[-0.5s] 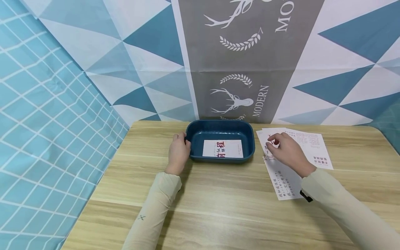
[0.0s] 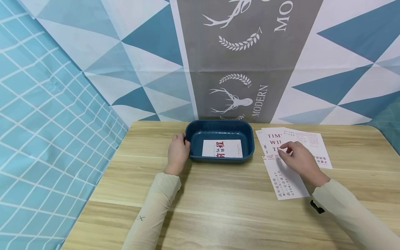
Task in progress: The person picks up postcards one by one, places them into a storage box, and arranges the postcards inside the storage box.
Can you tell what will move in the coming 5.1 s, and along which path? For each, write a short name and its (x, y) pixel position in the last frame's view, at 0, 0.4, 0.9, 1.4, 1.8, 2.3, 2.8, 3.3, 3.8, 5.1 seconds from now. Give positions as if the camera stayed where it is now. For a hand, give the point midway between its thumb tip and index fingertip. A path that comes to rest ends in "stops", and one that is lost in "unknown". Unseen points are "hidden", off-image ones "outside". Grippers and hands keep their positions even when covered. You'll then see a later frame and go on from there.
white postcard with orange heading and columns of text: (284, 177) (284, 177) (284, 177) (284, 177) (284, 177) (286, 177) (287, 177) (294, 177) (297, 174) (281, 154)
right hand: (279, 151) (285, 155) (289, 160) (293, 164) (290, 167) (289, 169) (290, 165) (297, 160) (299, 156) (275, 135)

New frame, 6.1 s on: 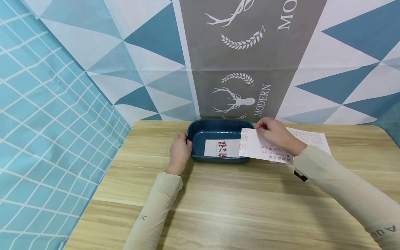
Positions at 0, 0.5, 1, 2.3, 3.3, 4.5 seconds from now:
white postcard with orange heading and columns of text: (266, 146) (260, 143) (252, 142) (235, 138) (228, 139) (224, 144)
right hand: (255, 129) (248, 128) (240, 127) (224, 124) (217, 125) (216, 131)

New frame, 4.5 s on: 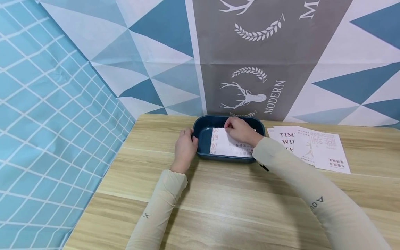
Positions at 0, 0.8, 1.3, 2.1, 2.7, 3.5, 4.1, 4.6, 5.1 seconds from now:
right hand: (223, 129) (222, 132) (222, 134) (220, 140) (220, 141) (235, 128) (264, 117) (288, 118) (306, 118)

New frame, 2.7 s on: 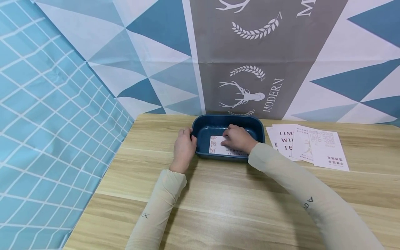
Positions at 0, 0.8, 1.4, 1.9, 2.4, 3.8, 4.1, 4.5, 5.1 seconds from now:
white postcard with fine pink print and bold red corner text: (328, 150) (328, 150) (328, 150) (328, 150) (328, 150) (328, 150) (328, 150) (328, 150) (342, 149)
right hand: (219, 141) (234, 128) (262, 115) (287, 116) (305, 117) (340, 132) (341, 138) (338, 144) (334, 146)

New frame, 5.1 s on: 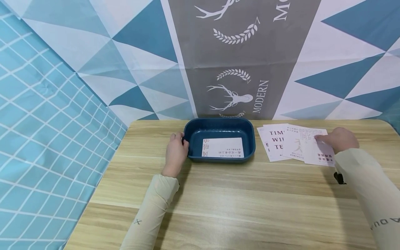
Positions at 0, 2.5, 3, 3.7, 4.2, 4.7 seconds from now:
white postcard with fine pink print and bold red corner text: (318, 147) hidden (317, 144) (307, 141) (296, 140) (290, 139)

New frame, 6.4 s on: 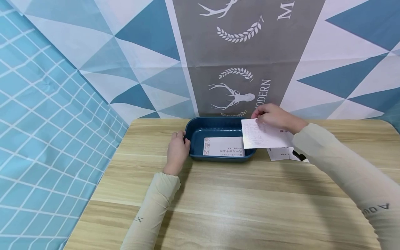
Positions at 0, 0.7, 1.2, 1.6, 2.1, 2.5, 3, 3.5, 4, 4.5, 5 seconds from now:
white postcard with fine pink print and bold red corner text: (267, 133) (258, 133) (252, 134) (246, 136) (240, 136) (235, 136) (229, 136) (224, 137) (224, 141) (223, 144) (222, 145)
right hand: (254, 119) (244, 120) (239, 120) (233, 122) (227, 123) (222, 123) (216, 124) (211, 125) (212, 128) (213, 134) (214, 135)

